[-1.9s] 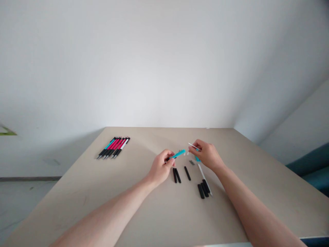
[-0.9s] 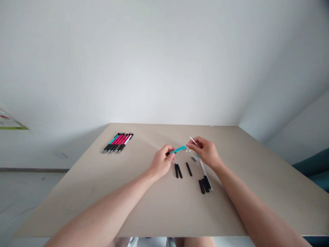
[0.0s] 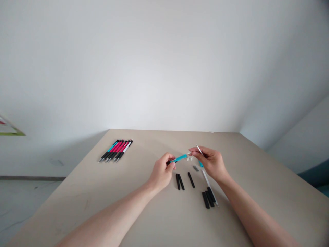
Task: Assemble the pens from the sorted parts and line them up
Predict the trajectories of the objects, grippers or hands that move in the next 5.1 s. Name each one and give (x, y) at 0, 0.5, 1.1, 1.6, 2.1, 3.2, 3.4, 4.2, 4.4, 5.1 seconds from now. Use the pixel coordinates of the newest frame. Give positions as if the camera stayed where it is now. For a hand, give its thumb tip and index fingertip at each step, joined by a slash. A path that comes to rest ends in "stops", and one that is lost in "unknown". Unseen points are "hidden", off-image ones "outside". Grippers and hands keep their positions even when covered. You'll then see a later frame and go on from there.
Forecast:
turquoise pen barrel: (178, 159) (178, 159) (179, 160) (179, 160) (179, 161) (180, 161) (181, 163) (174, 167) (170, 164) (167, 170)
white ink refill: (201, 152) (199, 153) (197, 153) (196, 154) (204, 149) (192, 154) (193, 155) (180, 155) (176, 152) (173, 151)
left hand: (173, 163)/(175, 163) (174, 163)/(175, 163) (176, 164)/(177, 164) (176, 165)/(177, 165) (177, 165)/(178, 166) (177, 165)/(178, 165) (179, 166)/(180, 166) (180, 161)/(182, 164) (176, 156)/(178, 160) (173, 154)/(175, 161)
right hand: (192, 152)/(190, 153) (190, 154)/(188, 156) (190, 154)/(187, 157) (189, 156)/(187, 159) (205, 147)/(199, 153) (196, 150)/(190, 152) (195, 150)/(189, 156) (193, 152)/(190, 154) (194, 155)/(194, 156) (191, 173)/(199, 176)

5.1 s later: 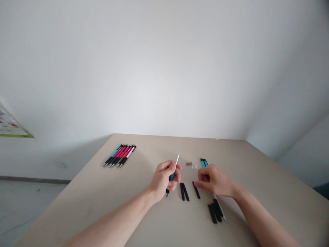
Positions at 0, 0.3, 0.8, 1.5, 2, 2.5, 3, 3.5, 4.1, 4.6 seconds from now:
turquoise pen barrel: (171, 178) (167, 168) (168, 171) (170, 172) (170, 173) (170, 172) (171, 173) stops
white ink refill: (177, 159) (177, 159) (178, 164) (181, 169) (181, 169) (181, 169) (182, 171) stops
small metal spring: hidden hidden hidden hidden hidden hidden (199, 177) (196, 170) (189, 172) (189, 172)
left hand: (178, 162)/(180, 169) (177, 163)/(176, 170) (175, 165)/(177, 173) (176, 170)/(178, 177) (176, 170)/(177, 177) (176, 171)/(177, 177) (177, 172)/(178, 178) (177, 173)/(178, 178) stops
right hand: (196, 183)/(205, 187) (196, 190)/(204, 192) (202, 166)/(199, 166) (201, 171)/(202, 175) (197, 165)/(194, 164) (203, 168)/(201, 169) (202, 176)/(202, 178) (198, 170)/(198, 172) (192, 171)/(192, 175) (191, 171)/(192, 175)

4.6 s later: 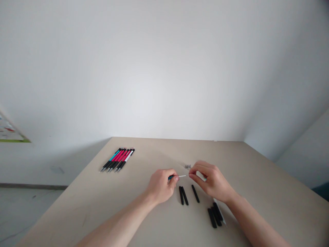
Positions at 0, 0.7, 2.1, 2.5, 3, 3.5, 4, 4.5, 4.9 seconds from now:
thin black pen tube: (195, 193) (195, 193) (195, 193) (195, 193) (195, 190) (196, 172) (188, 177) stops
left hand: (177, 177)/(178, 184) (178, 178)/(179, 185) (178, 174)/(180, 181) (178, 175)/(180, 180) (178, 175)/(179, 177) (177, 176)/(178, 183) (182, 181)/(184, 176) (181, 180)/(182, 180) (181, 182)/(181, 181)
right hand: (190, 174)/(191, 178) (191, 175)/(192, 179) (194, 165)/(192, 165) (190, 169)/(188, 168) (198, 192)/(202, 195) (195, 174)/(192, 174) (186, 177)/(183, 176) (186, 180)/(184, 178) (188, 177)/(186, 181)

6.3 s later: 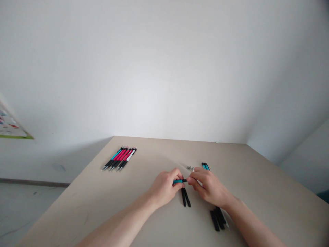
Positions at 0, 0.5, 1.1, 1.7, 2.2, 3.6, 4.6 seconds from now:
turquoise pen barrel: (177, 181) (177, 181) (179, 180) (172, 173) (172, 174) (174, 176) (174, 177)
thin black pen tube: (186, 180) (188, 180) (185, 180) (181, 170) (181, 170) (185, 173) (185, 173)
black rubber grip: (222, 215) (222, 215) (222, 215) (222, 215) (220, 214) (195, 171) (197, 170)
left hand: (184, 185)/(184, 182) (184, 185)/(184, 182) (185, 181)/(183, 186) (176, 173)/(178, 177) (177, 173)/(178, 177) (181, 176)/(181, 181) (180, 176)/(181, 180)
right hand: (189, 180)/(190, 185) (188, 180)/(189, 185) (188, 179)/(193, 188) (207, 194)/(212, 194) (226, 221)/(218, 206) (197, 173)/(203, 175) (195, 171)/(193, 171)

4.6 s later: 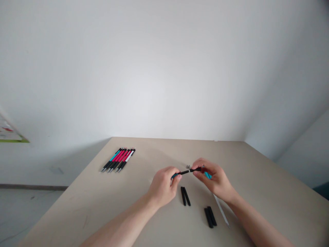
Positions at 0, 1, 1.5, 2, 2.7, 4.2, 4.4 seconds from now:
black rubber grip: (196, 169) (190, 172) (187, 176) (187, 177) (186, 179) (180, 172) (180, 172)
left hand: (179, 176)/(181, 180) (179, 178)/(181, 184) (179, 179)/(178, 190) (179, 180)/(177, 190) (178, 180)/(179, 188) (177, 175)/(177, 181) (177, 175)/(177, 181)
right hand: (194, 170)/(192, 170) (190, 173)/(187, 172) (189, 177)/(187, 177) (188, 178)/(186, 181) (186, 178)/(190, 187) (193, 168)/(192, 170) (192, 166)/(191, 168)

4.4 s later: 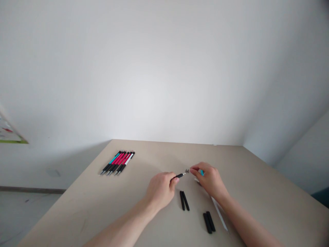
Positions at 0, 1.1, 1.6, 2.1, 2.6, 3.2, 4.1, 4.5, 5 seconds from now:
turquoise pen barrel: (174, 178) (176, 181) (176, 184) (176, 184) (176, 184) (176, 183) (175, 187) (169, 201) (169, 204)
black rubber grip: (179, 176) (183, 179) (184, 182) (184, 182) (183, 182) (184, 181) (183, 187) (186, 189) (188, 191)
silver pen tip: (190, 169) (188, 179) (188, 182) (189, 181) (188, 181) hidden hidden hidden hidden
left hand: (176, 178)/(176, 185) (180, 182)/(177, 189) (180, 183)/(177, 191) (181, 184)/(177, 192) (181, 184)/(179, 192) (182, 183)/(179, 191) (180, 183)/(179, 190) (184, 189)/(186, 205) (187, 193)/(191, 209)
right hand: (191, 169)/(191, 172) (189, 181)/(186, 181) (187, 179)/(191, 187) (187, 178)/(192, 189) (186, 178)/(192, 189) (186, 178)/(194, 190) (185, 180)/(197, 190) (188, 182)/(201, 193) (193, 184)/(206, 196)

